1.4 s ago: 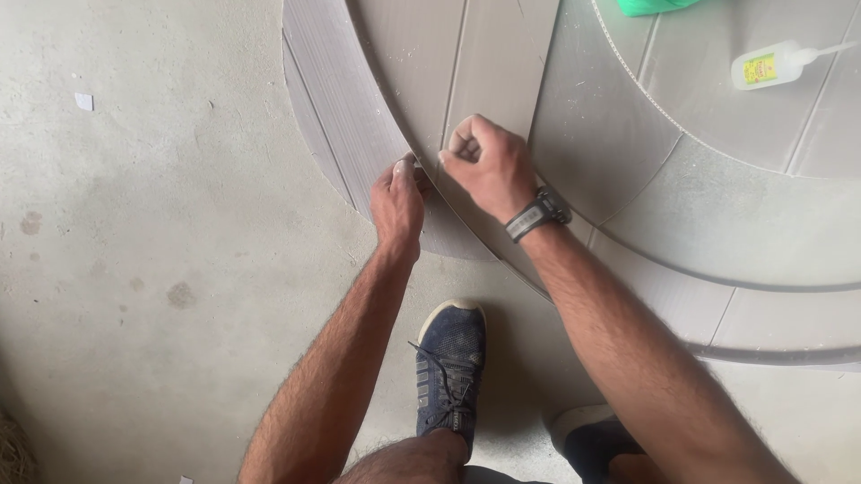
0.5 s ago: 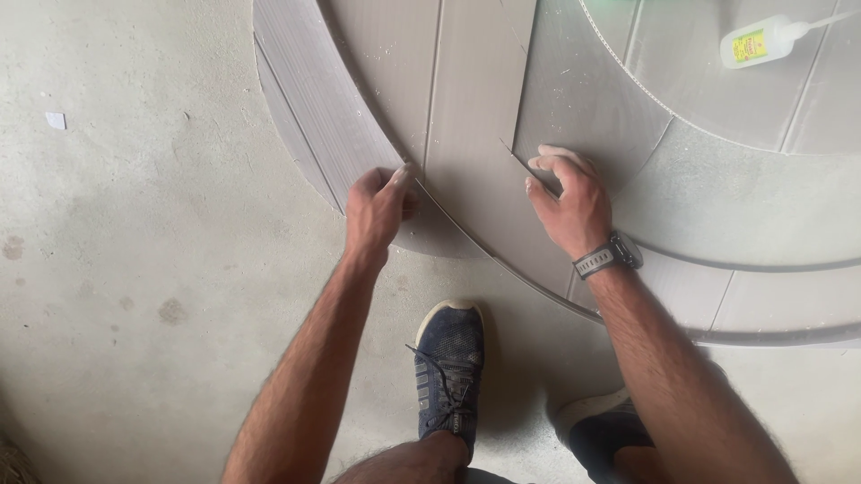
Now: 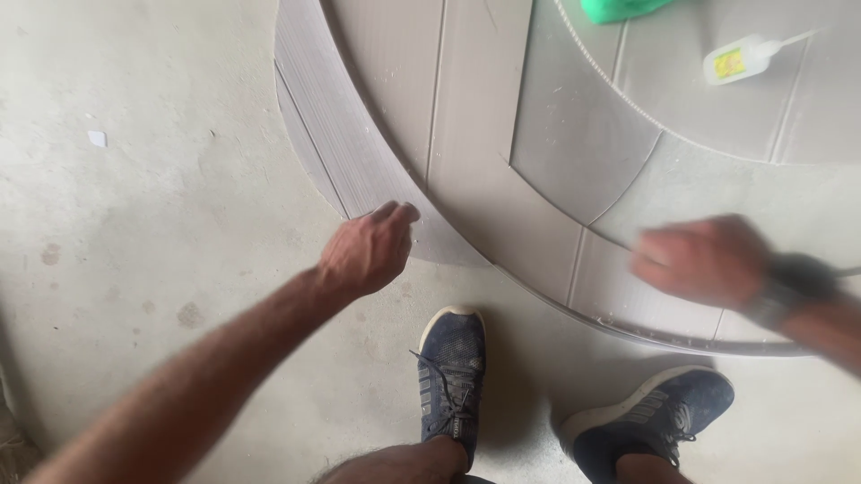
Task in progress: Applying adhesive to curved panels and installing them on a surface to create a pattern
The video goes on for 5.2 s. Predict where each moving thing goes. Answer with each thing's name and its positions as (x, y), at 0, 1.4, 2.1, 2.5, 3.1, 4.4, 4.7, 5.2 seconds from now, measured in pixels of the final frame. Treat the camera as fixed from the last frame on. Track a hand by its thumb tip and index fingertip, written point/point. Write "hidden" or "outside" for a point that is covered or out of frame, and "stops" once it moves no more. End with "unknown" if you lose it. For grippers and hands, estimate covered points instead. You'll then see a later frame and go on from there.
large round grey panel with curved cutout: (474, 94) (474, 94) (474, 94) (474, 94) (470, 85) (408, 0) (407, 4) outside
left hand: (406, 220)/(406, 243) (749, 172)/(739, 169) (436, 199)/(421, 195) (432, 198)/(409, 174) (420, 192)/(394, 167) (386, 119)/(374, 117) (390, 123)/(377, 117) (361, 99)/(356, 88)
right hand: (638, 244)/(676, 263) (684, 191)/(663, 205) (572, 226)/(576, 191) (628, 274)/(656, 257) (611, 253)/(641, 256) (543, 217)/(544, 203) (502, 187)/(474, 156) (493, 157)/(452, 142)

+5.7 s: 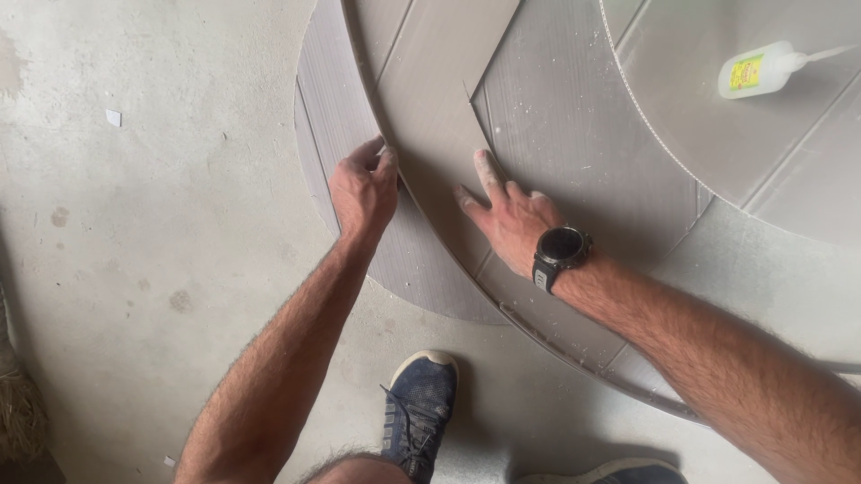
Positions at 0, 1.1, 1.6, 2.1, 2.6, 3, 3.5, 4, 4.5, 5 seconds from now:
left hand: (390, 153)/(385, 137) (390, 130)/(379, 116) (382, 138)/(381, 124) (392, 141)/(382, 124) (393, 139)/(381, 121) (383, 137)/(379, 117) (383, 135)/(382, 117) (385, 141)/(386, 121) (393, 136)/(385, 121) (392, 137)/(384, 121)

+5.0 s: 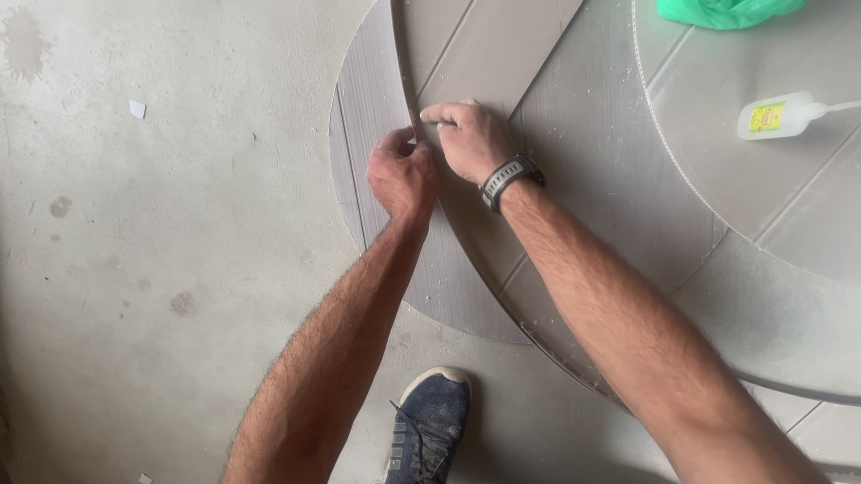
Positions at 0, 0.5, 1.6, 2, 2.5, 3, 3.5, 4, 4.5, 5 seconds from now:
white glue bottle with yellow label: (778, 117) (778, 117) (785, 114) (571, 131) (493, 114) (487, 112) (490, 119) stops
right hand: (444, 128)/(420, 119) (430, 116)/(413, 108) (757, 126)/(792, 124) (570, 140)/(584, 119) (498, 127)/(500, 106) (489, 125)/(493, 105) (489, 131)/(497, 112) (491, 127)/(499, 109) (488, 123)/(497, 109) (488, 130)/(497, 118)

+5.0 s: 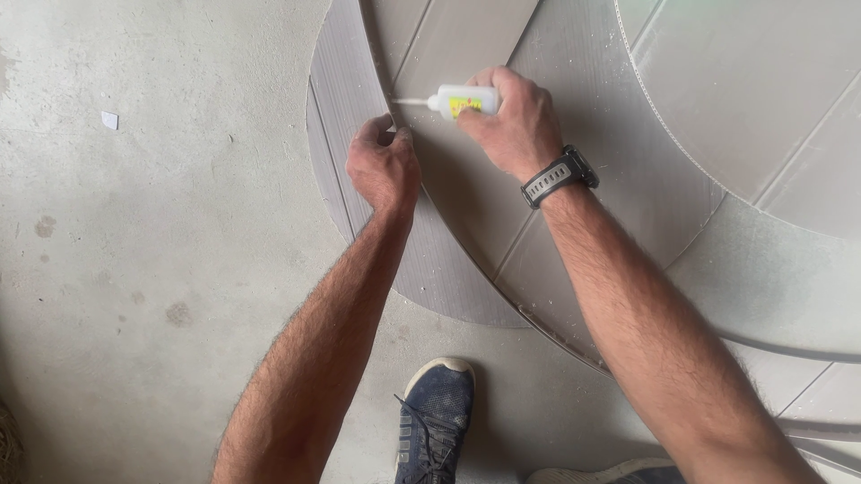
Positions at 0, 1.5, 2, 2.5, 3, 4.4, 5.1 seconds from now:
white glue bottle with yellow label: (464, 102) (753, 58) stops
left hand: (400, 133)/(398, 118) (402, 132)/(393, 116) (406, 146)/(390, 132) (397, 190)/(397, 179) (394, 175)/(395, 169) (426, 180)/(414, 165) (423, 185)/(416, 174)
right hand: (466, 114)/(475, 101) (605, 176)/(616, 168) (501, 248)/(487, 222) (493, 248)/(478, 217) (496, 252)/(463, 208) (510, 218)/(454, 199) (508, 213)/(491, 208)

